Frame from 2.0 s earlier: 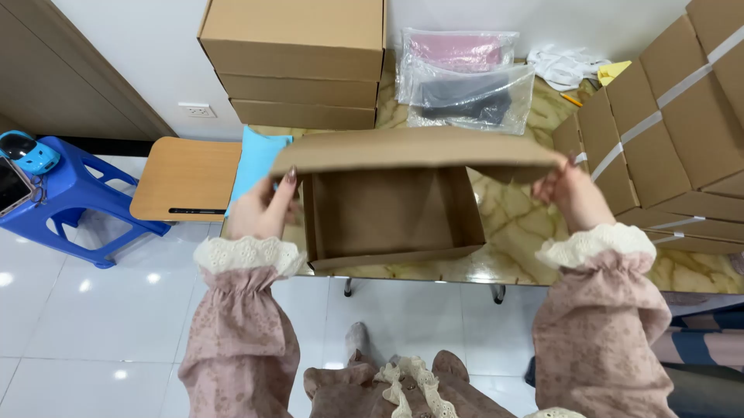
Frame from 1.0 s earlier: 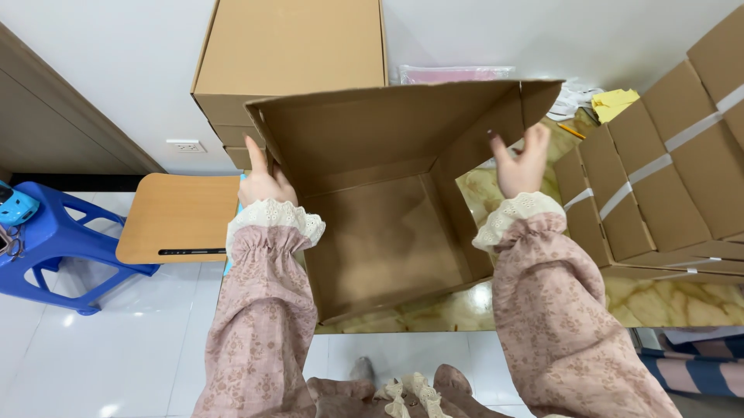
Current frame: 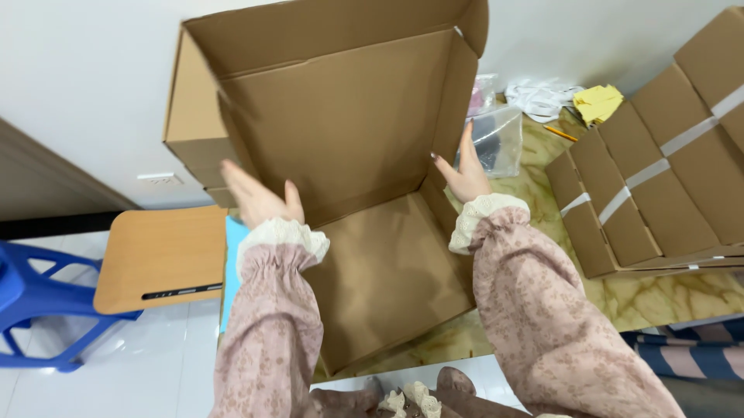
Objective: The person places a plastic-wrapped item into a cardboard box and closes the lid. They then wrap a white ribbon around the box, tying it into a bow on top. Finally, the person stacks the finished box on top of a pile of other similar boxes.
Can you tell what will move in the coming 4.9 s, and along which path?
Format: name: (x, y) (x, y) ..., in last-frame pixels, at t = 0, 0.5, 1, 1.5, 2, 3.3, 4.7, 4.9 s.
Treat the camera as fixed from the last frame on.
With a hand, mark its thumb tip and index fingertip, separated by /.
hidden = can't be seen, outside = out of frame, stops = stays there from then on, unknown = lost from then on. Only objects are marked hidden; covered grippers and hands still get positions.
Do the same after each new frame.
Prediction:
dark garment in clear plastic bag: (494, 142) (494, 142) (494, 142) (480, 138) (489, 132) (521, 107) (417, 277) (395, 276)
left hand: (288, 183)/(221, 158) (456, 211)/(465, 192) (491, 201)/(473, 183) (486, 197)/(465, 184) (480, 199)/(461, 190) (491, 183)/(479, 177) (342, 272)/(330, 290) (334, 273)/(317, 285)
right hand: (436, 157)/(471, 119) (516, 160)/(533, 151) (511, 145)/(525, 146) (499, 153)/(505, 160) (503, 148)/(513, 158) (518, 132)/(521, 126) (474, 235)/(473, 229) (441, 245)/(443, 240)

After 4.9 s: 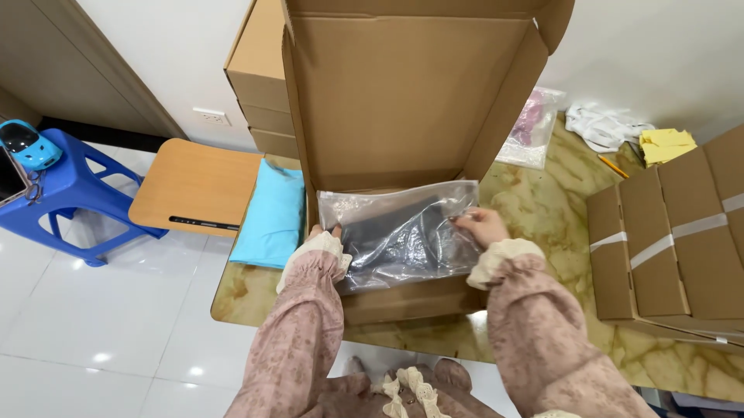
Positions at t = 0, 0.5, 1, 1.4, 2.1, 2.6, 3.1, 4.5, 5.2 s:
brown cardboard mailer box: (401, 180) (401, 180) (399, 185) (403, 167) (435, 224) (418, 251) (410, 247) (446, 210) (444, 187)
dark garment in clear plastic bag: (399, 236) (411, 211) (411, 211) (411, 211) hidden hidden hidden hidden hidden
left hand: (344, 223)/(325, 231) (335, 179)/(325, 160) (307, 125)/(297, 147) (313, 131)/(313, 149) (349, 243)/(317, 201) (332, 351)/(351, 300) (347, 356)/(328, 285) (303, 183)/(303, 206) (324, 176)/(318, 154)
right hand: (453, 226)/(456, 222) (497, 179)/(509, 168) (498, 119)/(506, 137) (518, 111)/(515, 132) (565, 226)/(620, 181) (551, 317)/(541, 266) (521, 290)/(531, 257) (652, 197)/(579, 196) (588, 162)/(586, 193)

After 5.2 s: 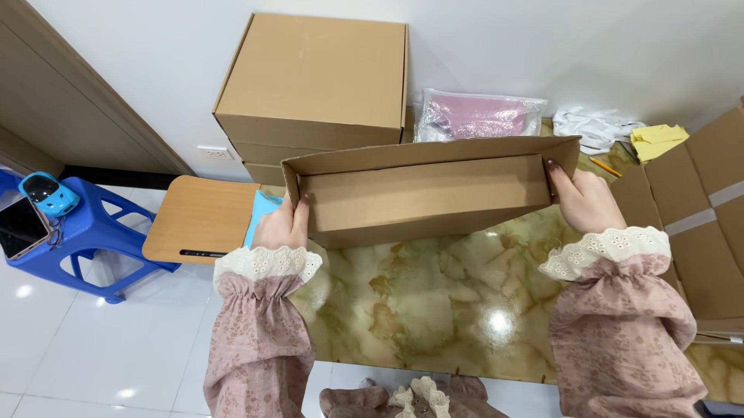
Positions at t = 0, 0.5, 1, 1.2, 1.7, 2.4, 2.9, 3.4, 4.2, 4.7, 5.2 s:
brown cardboard mailer box: (424, 200) (420, 197) (414, 194) (413, 194) (411, 196) (407, 186) (402, 190) (426, 251) (401, 251) (388, 257) (373, 259)
left hand: (301, 200)/(298, 179) (302, 198)/(297, 186) (299, 192)/(293, 194) (299, 191)/(293, 193) (299, 180)/(287, 142) (345, 159)/(340, 140) (326, 147)/(322, 130) (325, 250)/(288, 206) (374, 285)/(348, 255) (395, 248)/(367, 223) (477, 207)/(458, 179)
right hand: (555, 165)/(560, 195) (554, 161)/(563, 186) (548, 154)/(556, 185) (551, 149)/(559, 179) (552, 147)/(532, 133) (428, 151)/(422, 135) (460, 135)/(466, 118) (517, 236)/(556, 174) (430, 278)/(447, 246) (455, 257)/(470, 228) (535, 220)/(540, 206)

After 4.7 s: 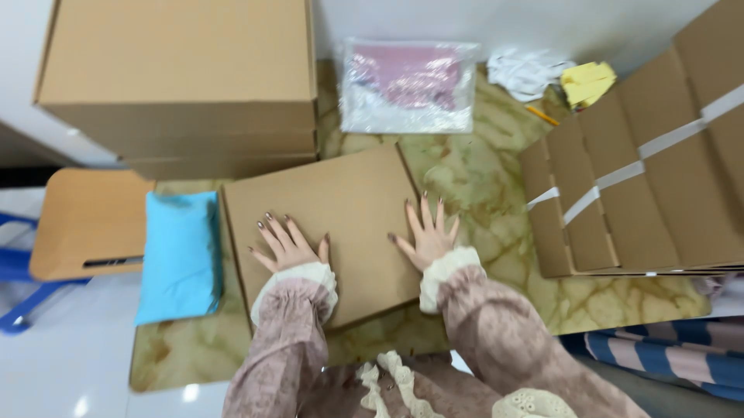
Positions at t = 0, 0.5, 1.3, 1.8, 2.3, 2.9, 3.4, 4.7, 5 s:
white ribbon: hidden hidden (509, 78) (514, 74) (542, 35) (574, 25) (501, 135) (351, 181) (363, 169)
left hand: (327, 240)/(289, 217) (412, 177)/(389, 148) (413, 156)/(393, 131) (413, 153)/(393, 127) (411, 157)/(391, 134) (481, 138)/(457, 103) (436, 178)/(439, 190) (240, 240)/(241, 256) (135, 248)/(119, 293)
right hand: (394, 238)/(407, 204) (473, 183)/(477, 167) (501, 88)/(507, 86) (507, 76)/(509, 81) (569, 4)/(566, 14) outside (544, 76)/(542, 95) (458, 136)/(468, 144) (579, 70)/(582, 91)

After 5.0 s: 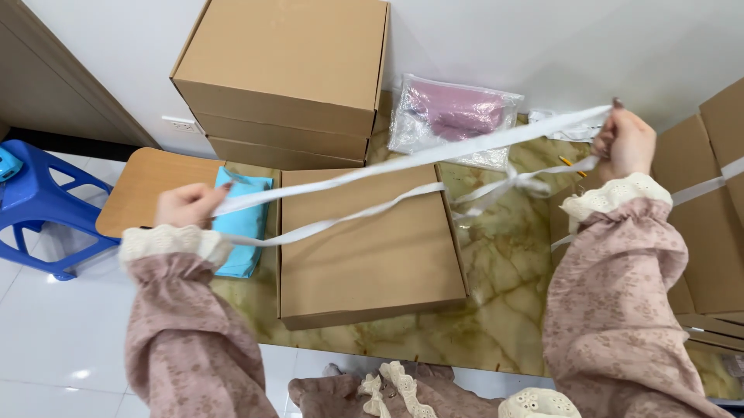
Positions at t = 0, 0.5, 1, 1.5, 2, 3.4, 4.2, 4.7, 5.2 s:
brown cardboard mailer box: (370, 244) (370, 244) (370, 244) (370, 244) (370, 244) (370, 244) (396, 280) (414, 292) (414, 292)
white ribbon: (413, 160) (398, 196) (397, 181) (368, 170) (393, 174) (370, 182) (413, 211) (440, 224) (402, 192)
left hand: (231, 184)/(212, 214) (182, 182)/(174, 221) (309, 177)/(304, 197) (257, 220)/(250, 226) (175, 201)/(175, 232) (256, 218)/(261, 222) (303, 235)/(300, 246) (303, 229)/(307, 236) (358, 198)/(350, 172)
right hand: (607, 115)/(609, 132) (602, 143)/(593, 145) (337, 225)/(323, 194) (480, 135)/(478, 130) (585, 120)/(587, 135) (453, 163)/(454, 170) (462, 200)/(465, 205) (506, 219)/(506, 224) (410, 184)/(409, 184)

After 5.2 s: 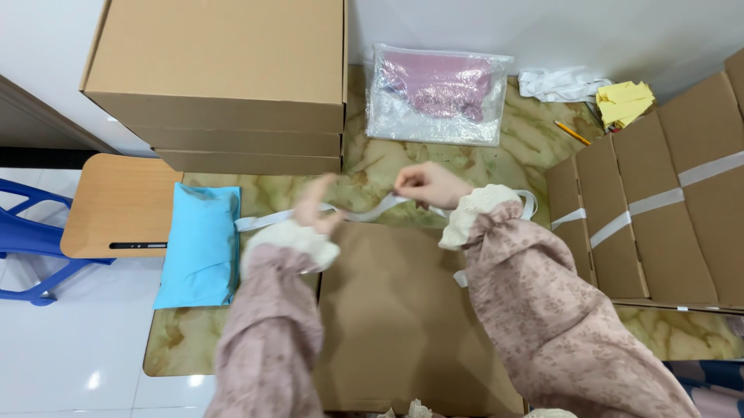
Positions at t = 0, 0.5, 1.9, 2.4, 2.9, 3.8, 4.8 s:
white ribbon: (393, 202) (383, 202) (407, 184) (407, 182) (405, 196) (377, 184) (416, 172)
left hand: (342, 209)/(330, 180) (354, 207)/(357, 203) (366, 192)/(364, 202) (332, 190)/(332, 198) (344, 187)/(344, 192) (303, 182)/(306, 183) (259, 191)/(255, 203)
right hand: (400, 192)/(399, 191) (409, 197)/(409, 201) (447, 202)/(440, 192) (476, 180)/(473, 190) (434, 192)/(430, 164) (447, 186)/(446, 192) (585, 117)/(588, 119)

